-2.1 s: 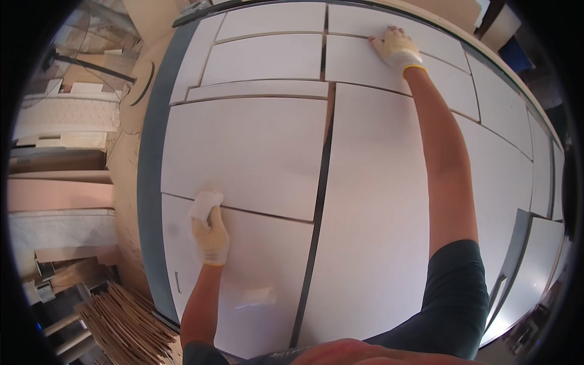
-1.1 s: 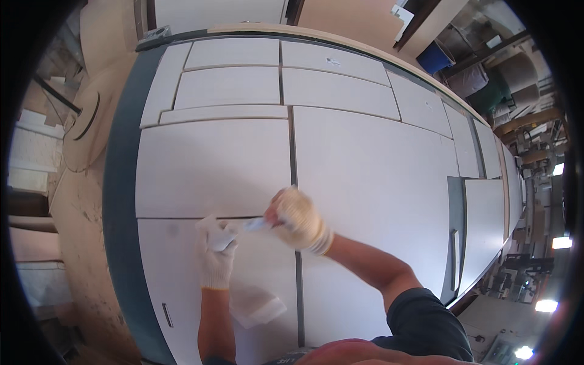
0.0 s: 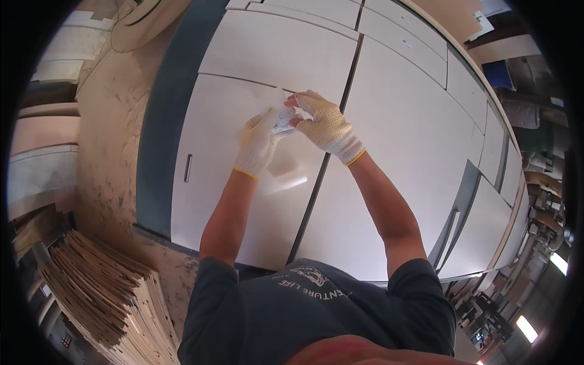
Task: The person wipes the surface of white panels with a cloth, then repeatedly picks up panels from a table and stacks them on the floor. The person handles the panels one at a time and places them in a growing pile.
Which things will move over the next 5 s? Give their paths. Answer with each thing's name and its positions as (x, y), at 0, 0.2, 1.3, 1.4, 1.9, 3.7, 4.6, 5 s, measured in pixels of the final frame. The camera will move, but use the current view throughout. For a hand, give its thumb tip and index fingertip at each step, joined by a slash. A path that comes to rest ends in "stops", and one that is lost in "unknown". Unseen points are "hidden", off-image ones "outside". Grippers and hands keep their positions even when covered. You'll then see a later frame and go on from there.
white label backing strip: (281, 126) (268, 146) (232, 142) (232, 144) (232, 125) (230, 120) (243, 157) (227, 140)
small printed label: (287, 116) (269, 143) outside outside outside stops
small printed label: hidden hidden hidden hidden hidden hidden (223, 151) (296, 37)
left hand: (271, 109)/(284, 112) (264, 129)/(273, 128) (235, 149)/(242, 139) (235, 150)/(244, 143) (239, 130)/(238, 120) (230, 126)/(238, 112) (230, 129)/(248, 137) (208, 128)/(232, 128)
right hand: (294, 117)/(289, 107) (281, 138)/(281, 129) outside outside (258, 19)/(261, 12) (270, 24)/(273, 20) (249, 146)/(246, 143) (319, 43)/(317, 44)

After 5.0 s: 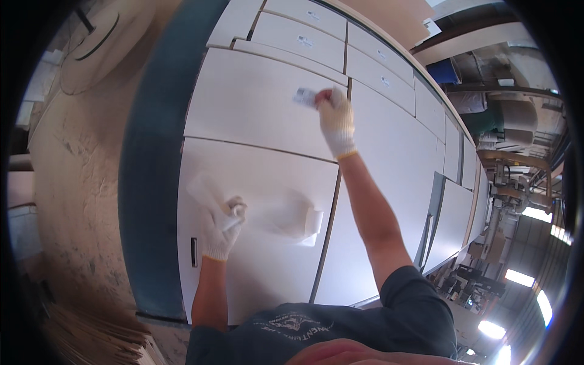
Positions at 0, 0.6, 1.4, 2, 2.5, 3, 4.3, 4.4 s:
white label backing strip: (228, 214) (233, 202) (232, 202) (241, 192) (240, 226) (247, 219) (239, 271) (239, 275)
small printed label: (306, 97) (301, 58) (300, 59) (300, 59) (300, 59) (300, 59) hidden hidden
small printed label: hidden hidden hidden hidden (247, 259) (273, 232) (301, 147) (301, 147)
left hand: (203, 201)/(231, 199) (208, 216)/(238, 227) (217, 211)/(241, 225) (241, 202)/(246, 193) (242, 222)/(241, 221) (254, 241)/(258, 238) (235, 271)/(245, 269) (235, 284)/(244, 282)
right hand: (322, 99)/(319, 99) (302, 61)/(309, 60) (290, 39)/(294, 28) (288, 147)/(287, 138) (260, 234)/(262, 231) (275, 245)/(268, 236) (259, 284)/(252, 275) (258, 293)/(255, 289)

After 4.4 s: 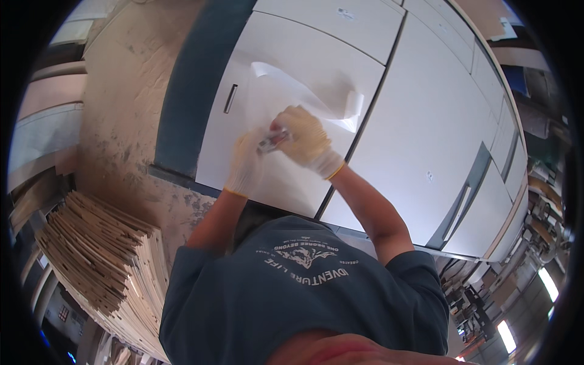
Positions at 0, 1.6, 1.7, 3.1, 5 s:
white label backing strip: (266, 119) (186, 210) (187, 211) (382, 313) (398, 337)
small printed label: (272, 141) (301, 117) (298, 115) hidden hidden
left hand: (258, 130)/(267, 133) (157, 230)/(169, 220) (174, 230)/(183, 219) (393, 315)/(392, 312) (418, 341)/(419, 342)
right hand: (277, 142)/(276, 134) (281, 139)/(288, 118) (281, 135)/(292, 114) (392, 315)/(392, 312) (396, 342)/(394, 341)

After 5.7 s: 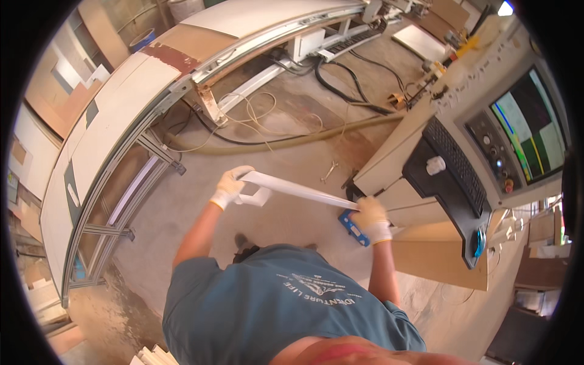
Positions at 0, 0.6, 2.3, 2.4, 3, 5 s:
white label backing strip: (292, 189) (180, 177) hidden hidden (59, 257) (51, 252)
left hand: (251, 183)/(255, 173) (164, 170)/(161, 159) (65, 246)/(65, 236) (66, 250)/(66, 240) (63, 261)/(61, 258) (51, 251)/(52, 249)
right hand: (360, 208)/(365, 202) (201, 192)/(193, 184) (65, 238)/(66, 241) (68, 245)/(68, 249) (58, 261)/(56, 262) (50, 248)/(50, 248)

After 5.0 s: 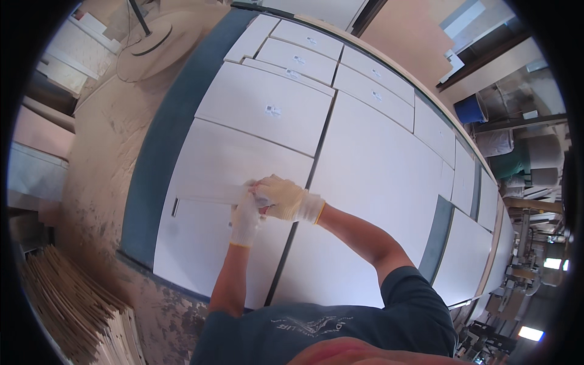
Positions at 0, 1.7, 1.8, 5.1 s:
white label backing strip: (254, 198) (272, 331) (271, 337) hidden
left hand: (252, 193)/(256, 184) (264, 332)/(267, 323) (262, 340)/(265, 330) outside
right hand: (268, 197)/(260, 183) (284, 335)/(270, 323) (282, 342)/(267, 331) outside

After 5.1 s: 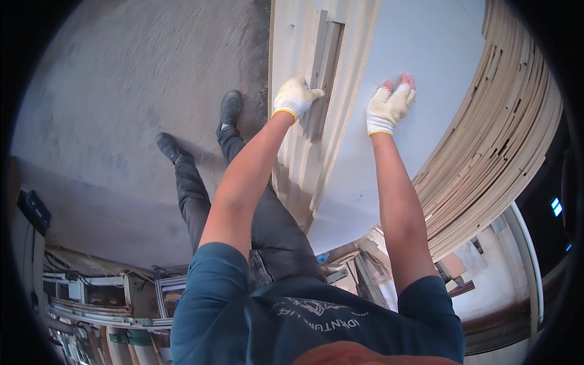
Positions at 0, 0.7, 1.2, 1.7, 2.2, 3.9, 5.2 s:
left hand: (323, 93)/(304, 92) (326, 110)/(311, 107) (329, 95)/(329, 93) (328, 109)/(326, 107) (317, 135)/(317, 117) (242, 241)/(251, 236) (416, 332)/(422, 335)
right hand: (386, 85)/(401, 76) (394, 87)/(409, 79) (395, 85)/(409, 78) (396, 85)/(410, 77) (396, 85)/(411, 76) (229, 281)/(235, 276) (240, 284)/(237, 280)

